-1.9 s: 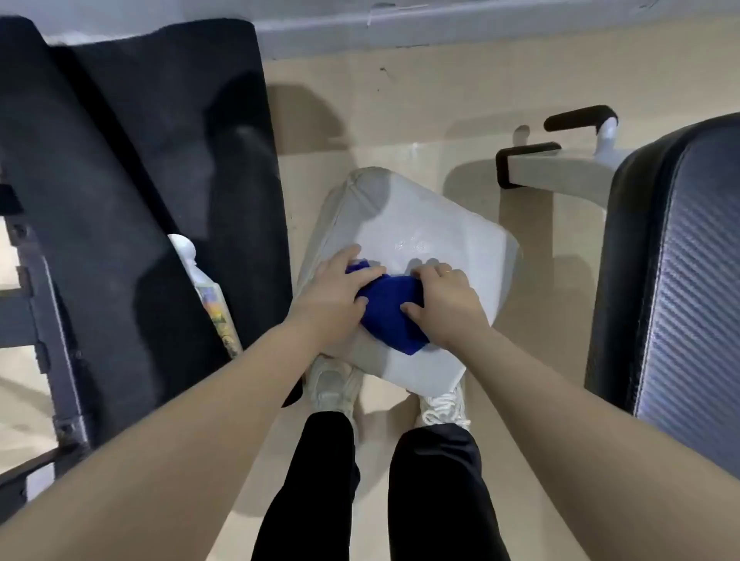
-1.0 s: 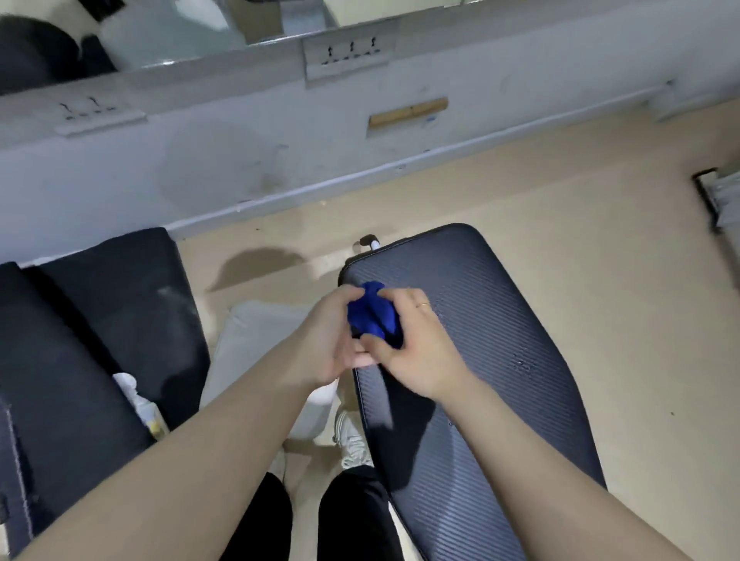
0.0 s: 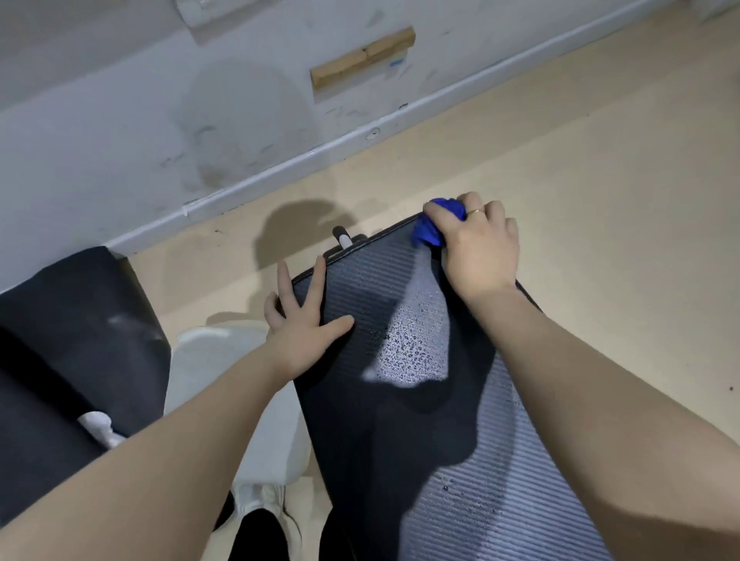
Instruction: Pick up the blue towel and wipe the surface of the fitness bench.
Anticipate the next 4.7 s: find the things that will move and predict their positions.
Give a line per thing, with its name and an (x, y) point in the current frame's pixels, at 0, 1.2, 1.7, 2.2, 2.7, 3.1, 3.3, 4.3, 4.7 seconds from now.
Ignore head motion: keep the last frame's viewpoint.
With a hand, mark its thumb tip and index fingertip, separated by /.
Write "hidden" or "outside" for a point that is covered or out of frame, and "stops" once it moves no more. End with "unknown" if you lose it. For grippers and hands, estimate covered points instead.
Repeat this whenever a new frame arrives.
blue towel: (437, 223) (293, 319) (353, 292) (327, 326) (336, 357) (396, 323) (372, 392) (474, 327) (423, 384)
left hand: (350, 312)/(321, 253) (267, 353)/(270, 300) (318, 394)/(292, 331) (318, 393)/(289, 322) (305, 409)/(301, 332) (361, 408)/(291, 346) (355, 401)/(281, 346) (387, 395)/(290, 374) (391, 394)/(294, 362)
right hand: (453, 239)/(434, 212) (318, 340)/(292, 309) (372, 313)/(352, 280) (339, 346)/(329, 321) (355, 387)/(330, 350) (415, 346)/(394, 311) (395, 423)/(364, 384) (495, 352)/(470, 316) (438, 419)/(418, 373)

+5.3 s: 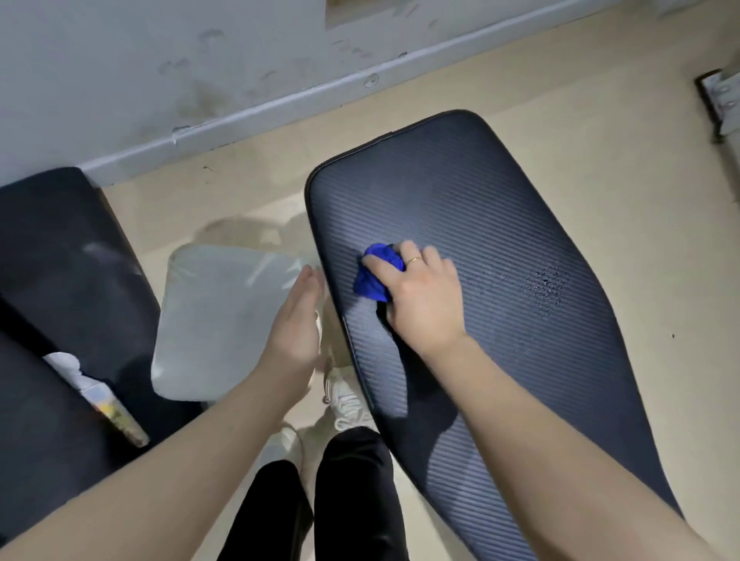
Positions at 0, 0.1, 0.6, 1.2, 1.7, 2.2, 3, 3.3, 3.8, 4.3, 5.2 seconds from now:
blue towel: (378, 272) (359, 322) (374, 369) (407, 356) (449, 280) (459, 240) (479, 282) (474, 339) (536, 325) (569, 289) (533, 272)
left hand: (313, 275)/(320, 260) (317, 285)/(331, 275) (348, 313)/(354, 288) (367, 312)/(324, 282) (382, 307)/(320, 288) (382, 306)/(320, 285) (394, 312)/(358, 281) (442, 337)/(433, 310) (522, 366)/(518, 309) (520, 363)/(519, 306) (519, 360)/(521, 304)
right hand: (393, 301)/(373, 260) (373, 349)/(349, 313) (387, 390)/(361, 360) (417, 370)/(392, 346) (458, 293)/(437, 266) (467, 253)/(456, 228) (487, 296)/(471, 269) (484, 352)/(464, 325) (542, 339)/(530, 315) (580, 299)/(555, 275) (544, 282)/(523, 257)

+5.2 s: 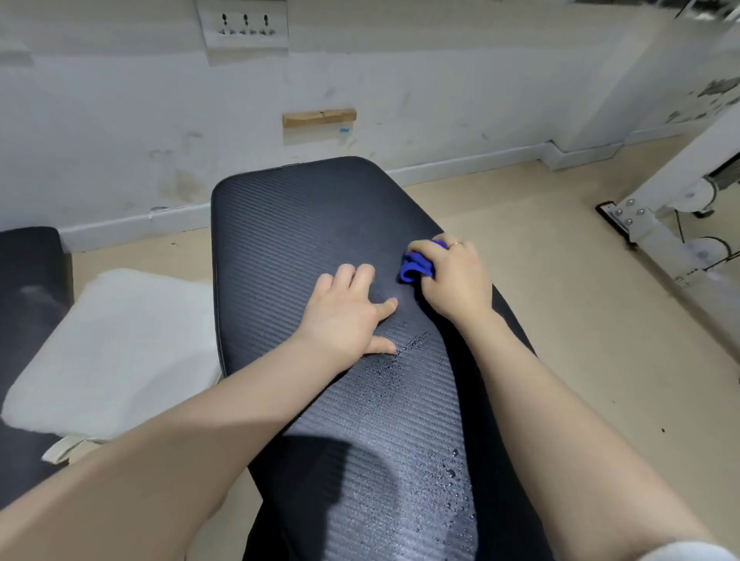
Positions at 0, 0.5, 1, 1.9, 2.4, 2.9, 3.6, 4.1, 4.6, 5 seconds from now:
blue towel: (419, 264) (398, 274) (304, 331) (233, 378) (253, 431) (309, 402) (381, 338) (326, 385) (254, 445) (271, 453)
left hand: (403, 338)/(403, 283) (334, 313)/(347, 282) (227, 334)/(241, 322) (187, 345)/(230, 347) (232, 415)/(226, 352) (274, 406)/(215, 344) (325, 419)/(254, 335) (256, 402)/(237, 343) (193, 430)/(225, 407) (232, 418)/(284, 425)
right hand: (429, 272)/(408, 251) (404, 281)/(392, 263) (302, 343)/(290, 327) (242, 391)/(222, 375) (267, 443)/(241, 421) (323, 415)/(301, 388) (388, 354)/(375, 327) (335, 411)/(319, 382) (271, 480)/(256, 449) (282, 490)/(266, 456)

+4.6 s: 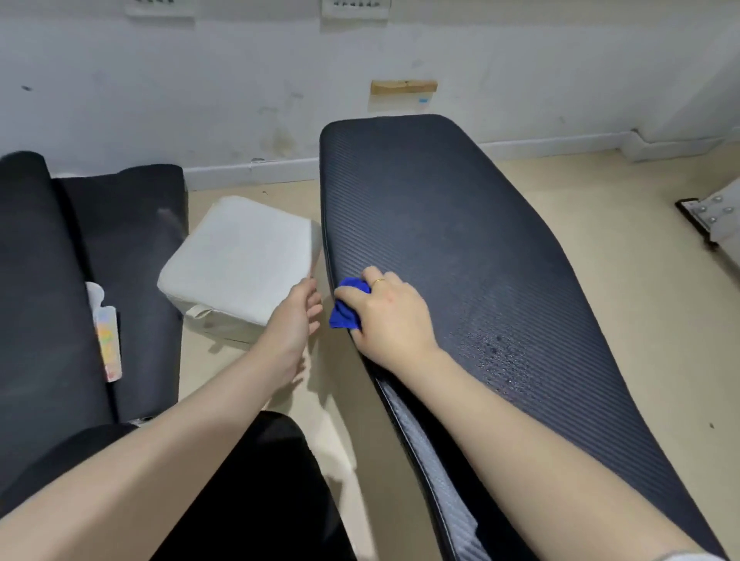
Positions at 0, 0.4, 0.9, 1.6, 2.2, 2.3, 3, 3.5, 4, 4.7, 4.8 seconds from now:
blue towel: (348, 304) (359, 313) (410, 328) (490, 302) (538, 290) (563, 277) (445, 294) (429, 302) (456, 346) (437, 440) (463, 404)
left hand: (311, 281)/(328, 279) (341, 273)/(372, 292) (368, 297)/(344, 287) (433, 354)/(474, 287) (462, 311)/(443, 319) (459, 309)/(441, 319) (408, 313)/(406, 319) (377, 366)/(396, 273) (379, 361)/(392, 279) (364, 434)/(363, 388) (369, 430)/(367, 383)
right hand: (357, 331)/(349, 307) (364, 340)/(355, 314) (412, 343)/(404, 314) (490, 312)/(489, 288) (542, 303)/(531, 278) (569, 287)/(560, 264) (444, 313)/(438, 290) (430, 310)/(421, 285) (455, 363)/(448, 335) (444, 462)/(421, 425) (470, 420)/(454, 387)

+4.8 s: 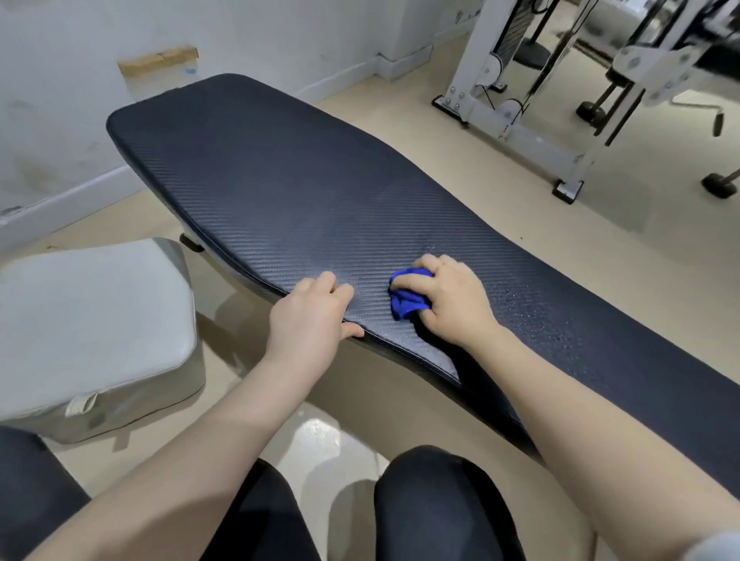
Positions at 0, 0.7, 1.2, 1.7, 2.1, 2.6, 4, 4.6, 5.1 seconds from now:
blue towel: (409, 294) (422, 276) (430, 260) (440, 231) (461, 210) (450, 240) (479, 389) (474, 335) (483, 290)
left hand: (357, 363)/(332, 328) (366, 325)/(344, 296) (422, 303)/(394, 255) (459, 286)/(427, 237) (461, 289)/(427, 241) (461, 291)/(425, 247) (453, 379)/(422, 343) (458, 373)/(437, 344) (482, 350)/(450, 326)
right hand: (421, 300)/(395, 288) (432, 283)/(414, 264) (438, 262)/(422, 249) (450, 236)/(430, 228) (468, 215)/(448, 208) (461, 244)/(442, 229) (490, 393)/(461, 391) (487, 340)/(456, 335) (491, 293)/(465, 289)

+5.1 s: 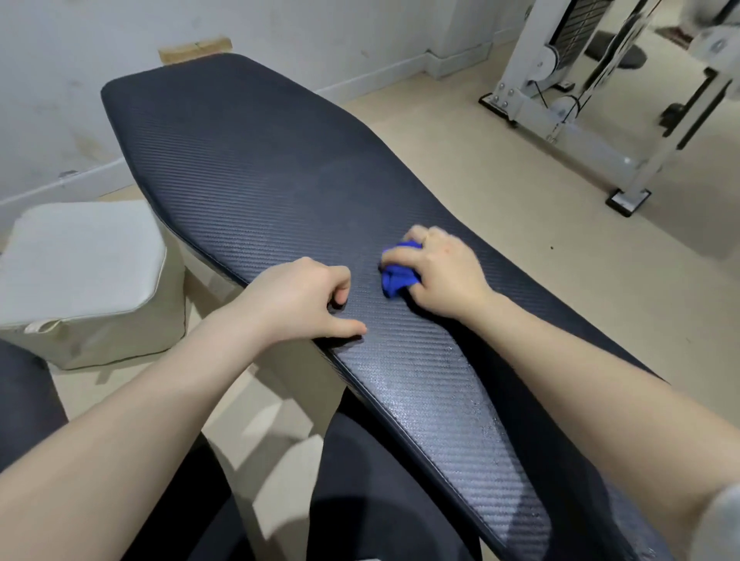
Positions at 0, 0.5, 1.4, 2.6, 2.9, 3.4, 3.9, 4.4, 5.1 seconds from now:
blue towel: (401, 270) (425, 248) (442, 231) (484, 315) (462, 277) (442, 287) (403, 342) (380, 390) (404, 346)
left hand: (368, 328)/(341, 297) (405, 351)/(371, 307) (451, 312)/(409, 286) (448, 330)/(405, 292) (448, 321)/(410, 295) (397, 402)/(366, 339) (370, 399)/(361, 348) stops
right hand: (406, 272)/(384, 266) (432, 250)/(411, 242) (451, 235)/(428, 224) (499, 308)/(464, 309) (477, 286)/(448, 271) (454, 287)/(425, 280) (420, 345)/(388, 329) (398, 412)/(370, 396) (412, 354)/(395, 331)

